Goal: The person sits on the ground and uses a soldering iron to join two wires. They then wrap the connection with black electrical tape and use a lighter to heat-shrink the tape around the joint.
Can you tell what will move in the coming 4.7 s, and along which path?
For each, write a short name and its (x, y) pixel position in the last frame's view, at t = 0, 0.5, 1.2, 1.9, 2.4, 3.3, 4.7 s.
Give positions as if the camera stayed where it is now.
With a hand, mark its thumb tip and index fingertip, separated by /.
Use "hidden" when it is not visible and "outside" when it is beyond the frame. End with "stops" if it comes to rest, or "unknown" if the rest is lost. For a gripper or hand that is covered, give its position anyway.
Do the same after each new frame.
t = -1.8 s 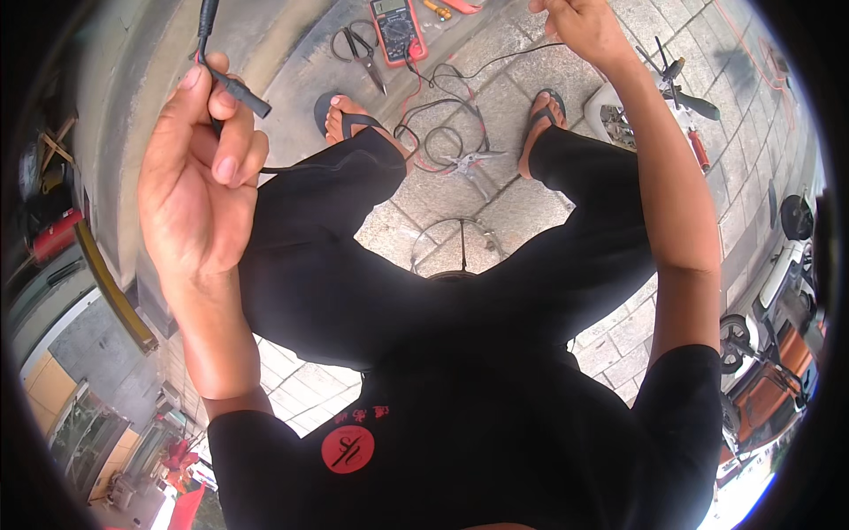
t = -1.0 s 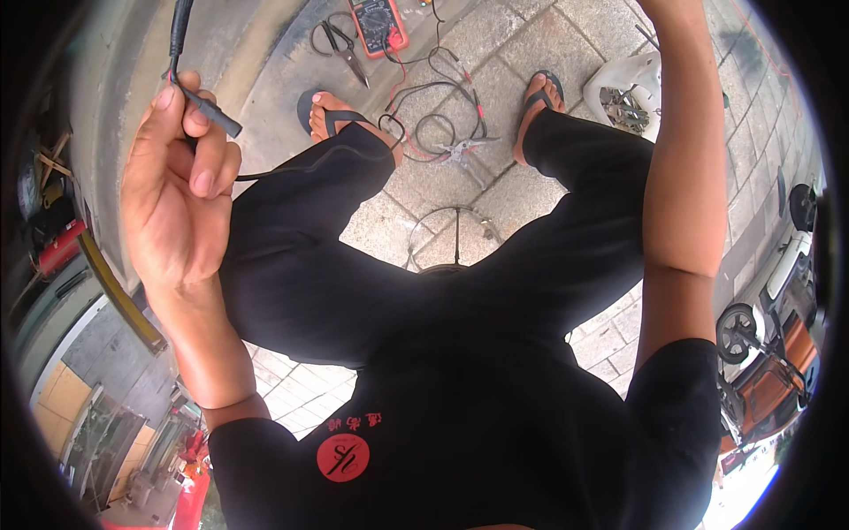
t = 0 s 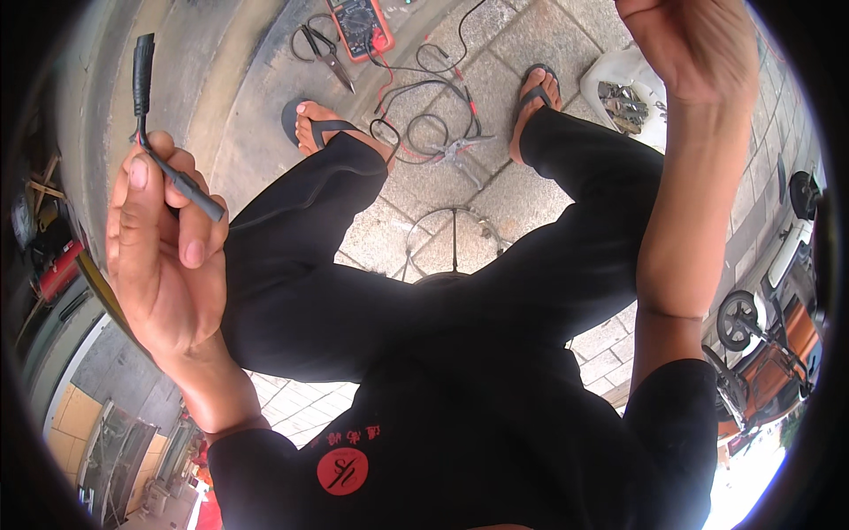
black cable with connector ends: (145, 143) (196, 126) (226, 104) (235, 116) (332, 188) (387, 226) (363, 162)
black multimeter test probe: hidden outside outside outside (488, 90) (499, 140) (474, 84)
left hand: (127, 171)/(172, 129) (199, 170)/(211, 136) (236, 148)/(241, 127) (241, 164)/(248, 138) (325, 255)/(320, 218) (364, 277)/(356, 236) (359, 219)/(353, 192)

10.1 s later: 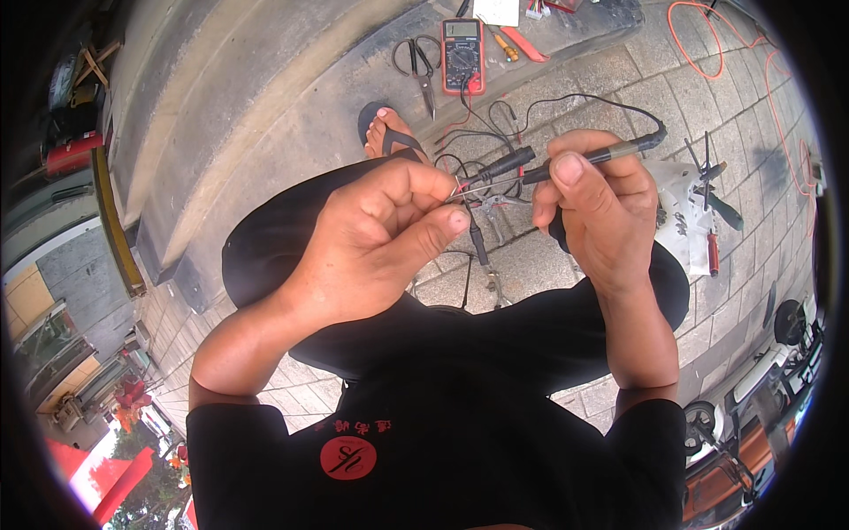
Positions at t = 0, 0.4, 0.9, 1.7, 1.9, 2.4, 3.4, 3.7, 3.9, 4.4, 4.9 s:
black cable with connector ends: (476, 178) (476, 178) (474, 179) (468, 171) (462, 170) (452, 169) (412, 190) (409, 194) (409, 197) (406, 203) (405, 209)
black multimeter test probe: (586, 158) (586, 158) (584, 158) (636, 113) (595, 93) (588, 88) (686, 233) (677, 255) (664, 262) (652, 263) (646, 265)
left hand: (452, 223)/(456, 200) (451, 225)/(456, 200) (452, 224)/(456, 200) (451, 212)/(454, 192) (449, 212)/(450, 192) (447, 209)/(445, 185) (392, 200)/(409, 157) (392, 213)/(415, 166) (393, 216)/(416, 168) (386, 223)/(412, 173) (384, 225)/(410, 175)
right hand: (562, 161)/(552, 148) (562, 160)/(551, 146) (559, 160)/(551, 150) (629, 104)/(587, 86) (581, 80)/(531, 79) (560, 75)/(516, 75) (611, 226)/(605, 192) (575, 250)/(587, 204) (556, 258)/(576, 213) (534, 257)/(556, 219) (526, 259)/(548, 226)

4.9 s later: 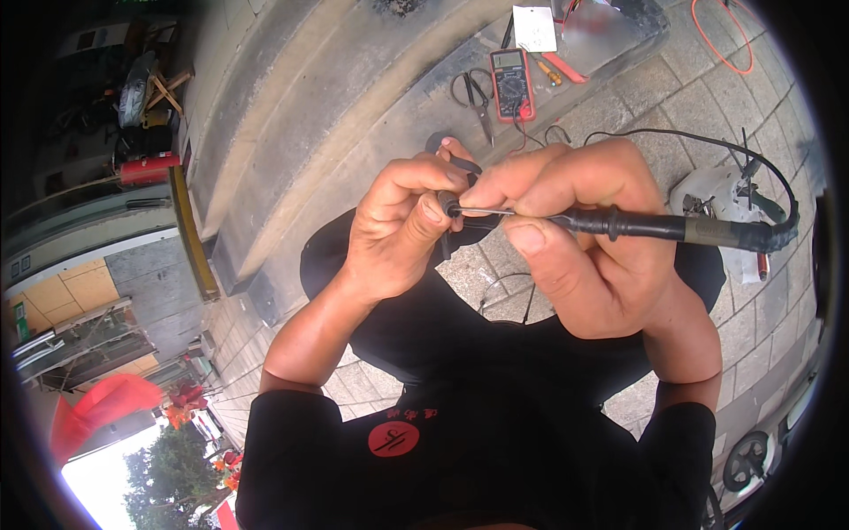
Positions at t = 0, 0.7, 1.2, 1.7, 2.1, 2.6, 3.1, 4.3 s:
black multimeter test probe: (630, 224) (628, 228) (631, 229) (621, 261) (618, 271) (621, 272) (614, 276) (608, 288)
right hand: (531, 228)/(537, 197) (531, 229)/(535, 201) (535, 229)/(538, 201) (524, 241)/(532, 224) (517, 248)/(527, 234) (516, 259)/(530, 240) (516, 249)/(523, 238) (511, 248)/(513, 236)

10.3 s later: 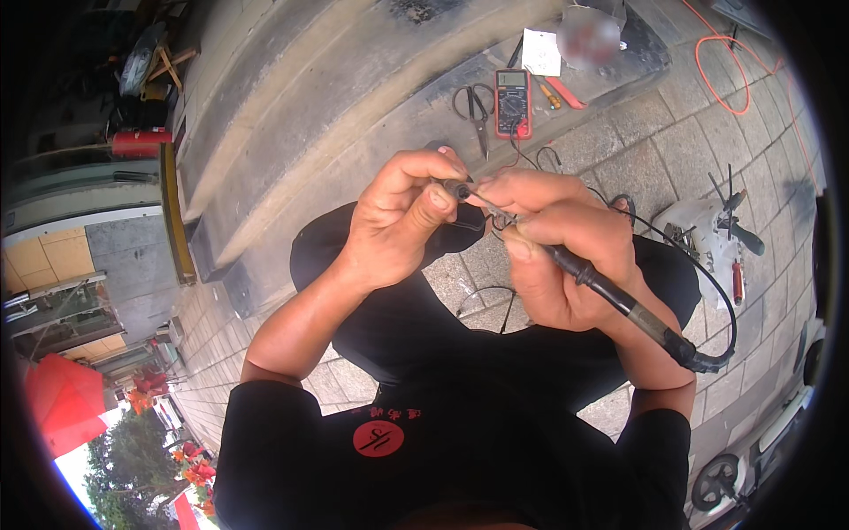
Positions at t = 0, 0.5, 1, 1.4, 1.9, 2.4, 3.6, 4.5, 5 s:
black cable with connector ends: (456, 189) (456, 191) (457, 192) (457, 196) (446, 163) (478, 168) (487, 154) (377, 109) (445, 153)
black multimeter test probe: (597, 282) (597, 283) (595, 284) (606, 289) (587, 173) hidden hidden hidden hidden
left hand: (445, 199)/(457, 172) (447, 201)/(457, 172) (446, 200)/(457, 173) (446, 201)/(458, 174) (435, 182)/(470, 145) (473, 198)/(486, 147) (479, 192)/(480, 180) (379, 128)/(401, 125) (433, 178)/(441, 180)
right hand: (512, 247)/(519, 231) (511, 248)/(519, 237) (511, 249)/(517, 236) (530, 253)/(545, 239) (570, 172)/(566, 179) (506, 141)/(499, 141) (492, 186)/(485, 160) (469, 213)/(475, 217) (545, 119)/(555, 119)

